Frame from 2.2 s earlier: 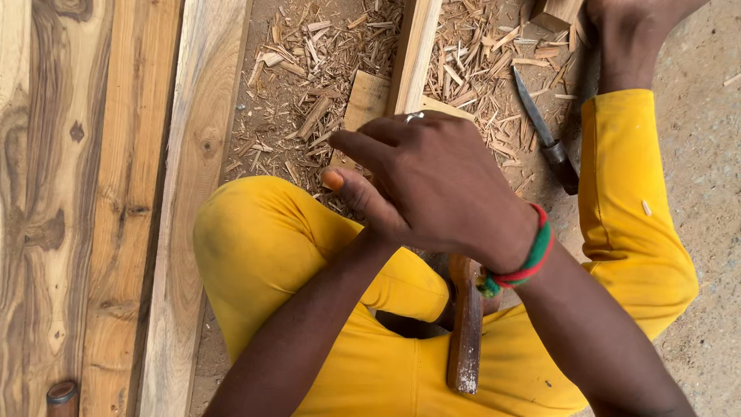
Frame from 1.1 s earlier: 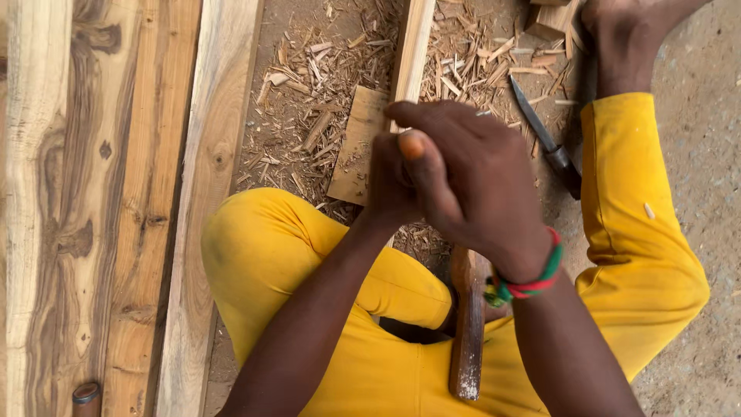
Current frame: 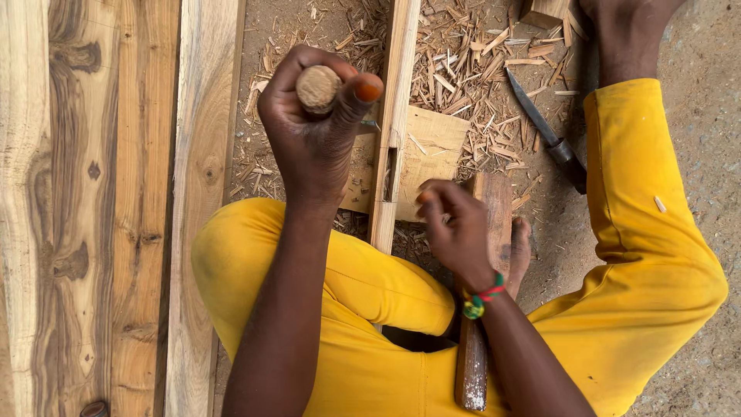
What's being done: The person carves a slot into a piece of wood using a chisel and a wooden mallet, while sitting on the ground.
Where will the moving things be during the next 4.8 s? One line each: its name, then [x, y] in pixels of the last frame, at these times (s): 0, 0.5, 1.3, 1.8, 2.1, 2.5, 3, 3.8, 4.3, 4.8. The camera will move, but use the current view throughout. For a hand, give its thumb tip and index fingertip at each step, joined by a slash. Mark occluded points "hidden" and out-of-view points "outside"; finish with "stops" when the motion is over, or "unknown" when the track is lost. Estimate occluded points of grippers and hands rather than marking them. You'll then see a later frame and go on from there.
wide chisel with a round wooden handle: [321, 91] [456, 109] [483, 127] [481, 126] [480, 125] [485, 146] [473, 145] [454, 143] [467, 116] hidden
flat wooden mallet: [489, 261] [481, 275] [500, 262] [496, 261] [498, 259] [573, 237] [498, 204] [549, 314] [601, 342] [611, 338]
left hand: [374, 79]/[353, 75] [512, 125]/[472, 123] [518, 149]/[499, 119] unknown
right hand: [423, 186]/[415, 180] [460, 280]/[515, 229] [487, 265]/[511, 241] [482, 267]/[514, 237] [483, 265]/[514, 235] [563, 273]/[590, 248] [490, 248]/[541, 204] [464, 248]/[559, 173] [581, 280]/[634, 233] [634, 311]/[647, 260]

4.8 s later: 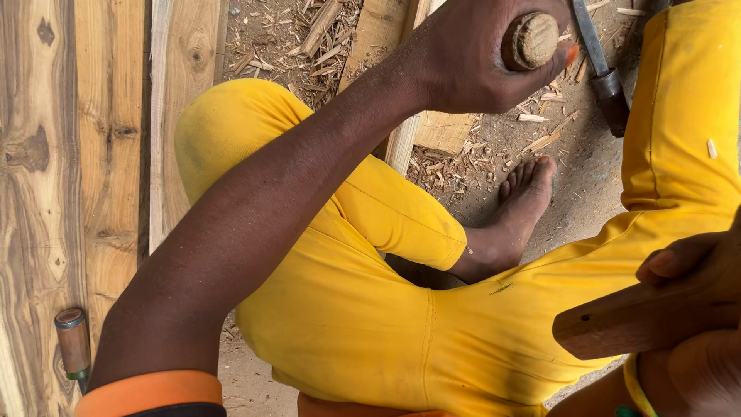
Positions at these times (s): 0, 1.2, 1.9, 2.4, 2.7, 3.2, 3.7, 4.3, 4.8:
wide chisel with a round wooden handle: hidden [503, 65] [494, 62] [487, 60] [482, 58] [501, 74] [462, 94] [423, 114] [420, 104]
flat wooden mallet: [683, 301] [684, 161] [543, 95] [483, 69] [677, 152] [692, 204] [503, 71] [504, 110] [495, 126]
right hand: [724, 273]/[724, 221] [641, 214]/[638, 212] [500, 172]/[644, 67] [468, 176]/[608, 31] [607, 223]/[674, 180] [581, 228]/[620, 205] [447, 188]/[529, 115] [430, 196]/[501, 86] [443, 205]/[605, 36]

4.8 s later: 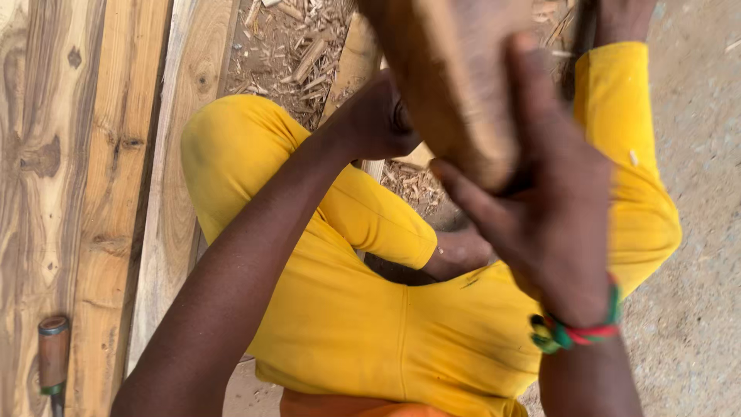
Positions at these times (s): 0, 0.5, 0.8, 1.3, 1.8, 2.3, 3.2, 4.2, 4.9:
wide chisel with a round wooden handle: [401, 116] [382, 56] [334, 37] [440, 47] [479, 37] [476, 45] [442, 44] [403, 21] outside
flat wooden mallet: [457, 98] [473, 130] [484, 193] [482, 185] [493, 170] [578, 80] [592, 54] [536, 114] [484, 195]
left hand: [425, 127]/[433, 99] [433, 76]/[425, 74] outside/[285, 9] [493, 49]/[443, 72] [513, 50]/[499, 26] [488, 62]/[478, 34] [456, 65]/[447, 41] [445, 33]/[423, 54] outside/[404, 16]
right hand: [425, 169]/[513, 32] [452, 180]/[531, 105] [473, 195]/[515, 166] [473, 187]/[509, 164] [478, 177]/[528, 146] [492, 134]/[599, 35] [455, 89]/outside [501, 153]/[566, 106] [448, 158]/[457, 130]

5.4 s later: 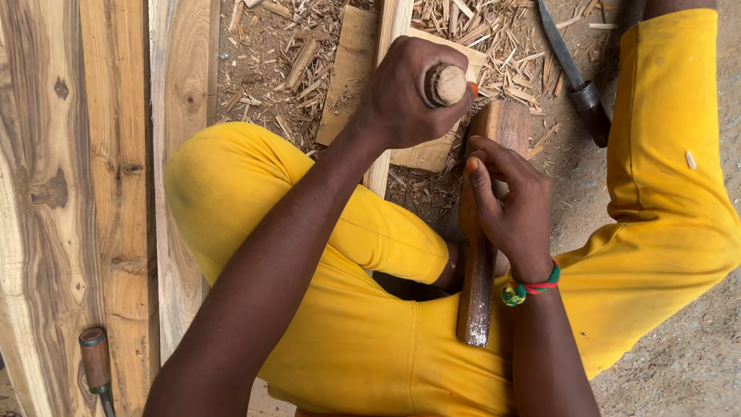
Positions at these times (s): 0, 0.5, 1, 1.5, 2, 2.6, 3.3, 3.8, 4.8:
wide chisel with a round wooden handle: [446, 86] [446, 83] [446, 79] [445, 96] [441, 102] [436, 107] [404, 99] [389, 86] [353, 55]
right hand: [471, 163]/[476, 140] [513, 165]/[513, 143] [492, 138]/[492, 120] [357, 81]/[360, 76] unknown

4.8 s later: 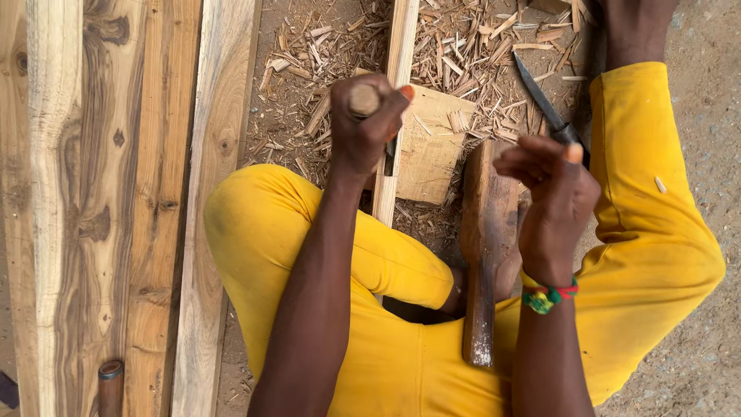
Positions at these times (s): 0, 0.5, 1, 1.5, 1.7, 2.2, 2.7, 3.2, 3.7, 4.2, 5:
wide chisel with a round wooden handle: [366, 102] [381, 123] [420, 137] [414, 134] [411, 133] [405, 130] [433, 165] hidden hidden hidden [358, 132]
left hand: [407, 89]/[390, 117] [430, 114]/[402, 139] [459, 133]/[433, 151] [460, 167]/[469, 118] [448, 181]/[460, 142] [447, 128]/[417, 157] [474, 161]/[442, 174] [458, 157]/[475, 111] [453, 160]/[460, 116] [412, 141]/[425, 126] [408, 110]/[384, 148]
right hand: [575, 161]/[525, 152] [498, 179]/[490, 171] [523, 148]/[512, 137] [337, 126]/[342, 70] [383, 190]/[375, 115] [550, 196]/[523, 174] [567, 207]/[528, 176] [368, 130]/[352, 76] [333, 143]/[359, 120] [364, 131]/[358, 115] [557, 163]/[528, 161]

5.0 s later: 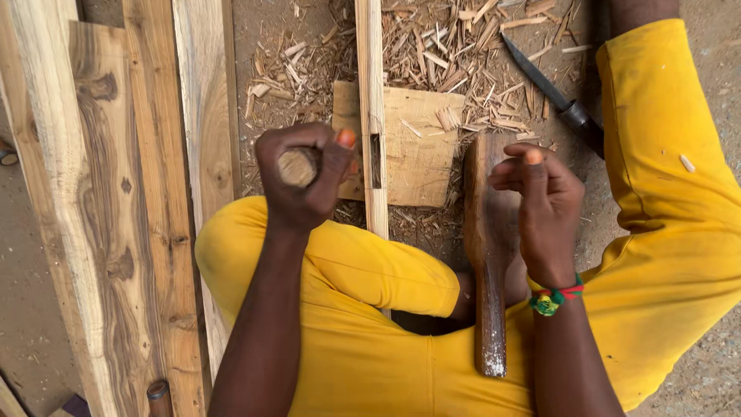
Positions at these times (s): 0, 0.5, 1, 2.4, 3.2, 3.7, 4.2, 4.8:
wide chisel with a round wooden handle: [299, 167] [369, 149] hidden hidden hidden hidden hidden hidden
left hand: [345, 137]/[332, 176] [417, 135]/[392, 156] [407, 153]/[407, 112] [396, 150]/[405, 111] [400, 147]/[403, 113] [399, 143]/[394, 98] [395, 167]/[386, 131] [415, 182]/[407, 164]
right hand: [531, 158]/[506, 156] [479, 157]/[473, 151] [251, 113]/[237, 44] [333, 142]/[315, 119] [319, 122]/[332, 116] [270, 126]/[292, 122] [335, 136]/[340, 140] [326, 185]/[328, 169]

